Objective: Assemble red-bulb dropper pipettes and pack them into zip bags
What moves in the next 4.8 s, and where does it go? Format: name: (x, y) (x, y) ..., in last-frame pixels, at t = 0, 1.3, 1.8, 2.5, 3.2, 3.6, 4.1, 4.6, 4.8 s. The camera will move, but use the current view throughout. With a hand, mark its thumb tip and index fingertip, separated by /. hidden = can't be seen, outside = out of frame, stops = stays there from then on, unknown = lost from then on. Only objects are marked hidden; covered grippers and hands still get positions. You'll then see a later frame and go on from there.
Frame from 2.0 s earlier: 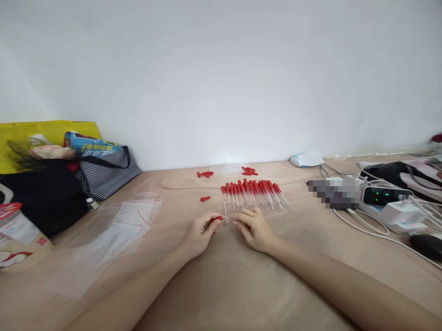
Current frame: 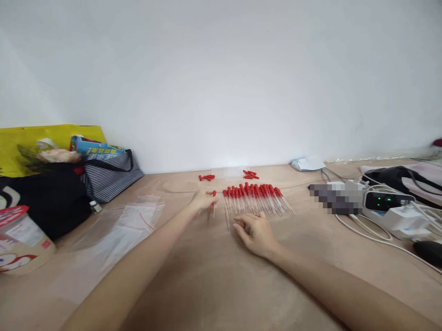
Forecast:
clear pipette tube: (214, 208) (227, 206) stops
red rubber bulb: hidden (212, 198) (210, 197) (218, 232) (220, 239) (220, 241) (220, 239) (212, 213) (211, 210)
clear pipette tube: (227, 219) (231, 207) (248, 211) (232, 230) (231, 237) (231, 239) (230, 240) (224, 228) (220, 229)
left hand: (221, 198)/(218, 196) (216, 199)/(216, 196) (211, 200)/(214, 199) (223, 235)/(224, 235) (224, 239)/(225, 244) (225, 241)/(226, 247) (225, 241)/(227, 246) (220, 220)/(211, 214) (217, 216)/(209, 213)
right hand: (237, 226)/(233, 224) (235, 219)/(232, 212) (254, 223)/(246, 213) (239, 233)/(234, 234) (240, 236)/(234, 239) (238, 239)/(233, 243) (232, 240)/(226, 243) (230, 238)/(224, 230) (229, 242)/(222, 231)

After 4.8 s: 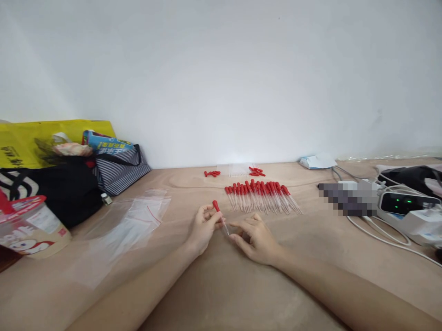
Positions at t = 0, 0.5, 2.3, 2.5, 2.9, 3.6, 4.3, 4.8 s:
red rubber bulb: (216, 206) (222, 190) stops
clear pipette tube: (224, 224) (227, 202) stops
clear zip bag: hidden (114, 252) hidden (181, 229) (230, 237) (227, 236) (234, 239) (236, 241)
left hand: (222, 211)/(214, 208) (223, 195)/(222, 192) unknown
right hand: (233, 238)/(227, 227) (240, 233)/(235, 229) (251, 238)/(243, 224) (252, 238)/(243, 225) (258, 237)/(248, 231) (256, 280)/(235, 247) (259, 266)/(248, 256) (257, 205)/(254, 208)

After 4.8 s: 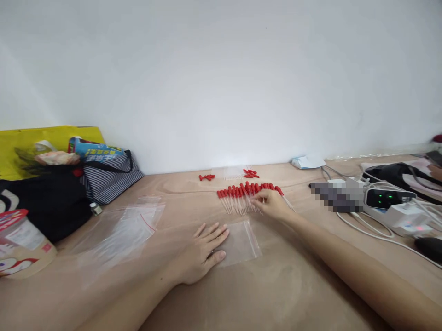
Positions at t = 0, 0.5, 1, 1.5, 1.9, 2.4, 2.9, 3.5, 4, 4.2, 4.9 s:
clear zip bag: (233, 245) (235, 243) (236, 240) (236, 239) (239, 237) (239, 240) (240, 238) stops
red-bulb dropper: hidden hidden (269, 201) (256, 220) (241, 236) stops
red-bulb dropper: hidden hidden hidden hidden hidden hidden (281, 188) (259, 219) (241, 230) stops
right hand: (253, 207)/(250, 210) (239, 184)/(241, 185) (276, 183)/(276, 192) (266, 210)/(267, 215) (257, 229)/(252, 228) (258, 183)/(257, 182) (283, 174)/(284, 179) (270, 210)/(273, 213) (264, 202)/(263, 205) (267, 184)/(267, 182) (283, 180)/(284, 188)

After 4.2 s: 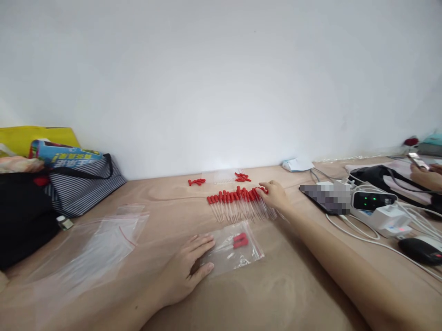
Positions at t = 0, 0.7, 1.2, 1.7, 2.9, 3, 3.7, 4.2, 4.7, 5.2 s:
red-bulb dropper: hidden (268, 205) (255, 218) (230, 237) stops
red-bulb dropper: hidden hidden hidden hidden (268, 195) (271, 203) (271, 226) (251, 238) (236, 250) (234, 250)
right hand: (259, 189)/(259, 187) (275, 186)/(276, 194) (265, 207)/(267, 212) (248, 233)/(244, 224) (270, 179)/(270, 185) (277, 186)/(277, 192) (280, 208)/(280, 215) (264, 226)/(266, 229) (246, 242)/(249, 239) (263, 189)/(266, 190)

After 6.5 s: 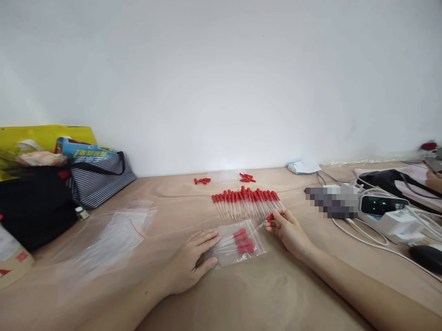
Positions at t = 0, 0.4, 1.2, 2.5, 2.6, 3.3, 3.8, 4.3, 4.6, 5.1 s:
clear zip bag: (235, 244) (233, 243) (232, 245) (177, 234) (181, 221) (183, 214) stops
clear zip bag: hidden hidden hidden hidden (95, 254) (107, 248) (185, 236) (226, 251) stops
red-bulb dropper: (264, 222) (251, 232) (234, 238) hidden hidden hidden hidden hidden hidden hidden
left hand: (215, 260)/(222, 239) (215, 260)/(223, 233) (215, 260)/(222, 236) (193, 255)/(189, 233) (202, 233)/(195, 218) (119, 249)/(119, 244) (189, 251)/(195, 229) (224, 272)/(231, 245) (224, 279)/(234, 248) unknown
right hand: (273, 209)/(275, 214) (262, 222)/(266, 226) (252, 237)/(251, 245) (251, 238)/(250, 232) (252, 239)/(250, 232) (253, 239)/(252, 228) (253, 237)/(252, 227) (258, 216)/(255, 215) (248, 188)/(249, 188) (257, 180)/(256, 185)

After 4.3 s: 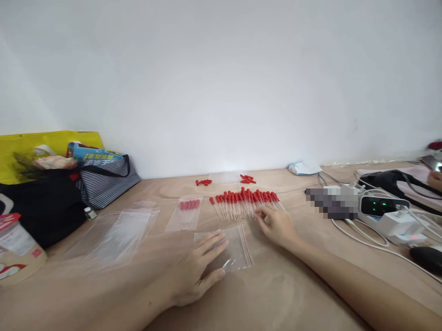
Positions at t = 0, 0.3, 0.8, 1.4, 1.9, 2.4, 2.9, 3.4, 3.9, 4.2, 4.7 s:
red-bulb dropper: hidden hidden (252, 194) (256, 223) (229, 246) (224, 245) stops
red-bulb dropper: hidden hidden hidden hidden hidden hidden hidden (265, 216) (240, 235) (232, 242) (231, 247)
right hand: (257, 216)/(254, 216) (248, 189)/(249, 188) (257, 181)/(256, 186) (267, 211)/(268, 217) (246, 246)/(245, 241) (251, 216)/(249, 218) (243, 187)/(245, 190) (273, 201)/(274, 206) (248, 230)/(251, 229) (244, 240)/(243, 241) (255, 197)/(254, 198)

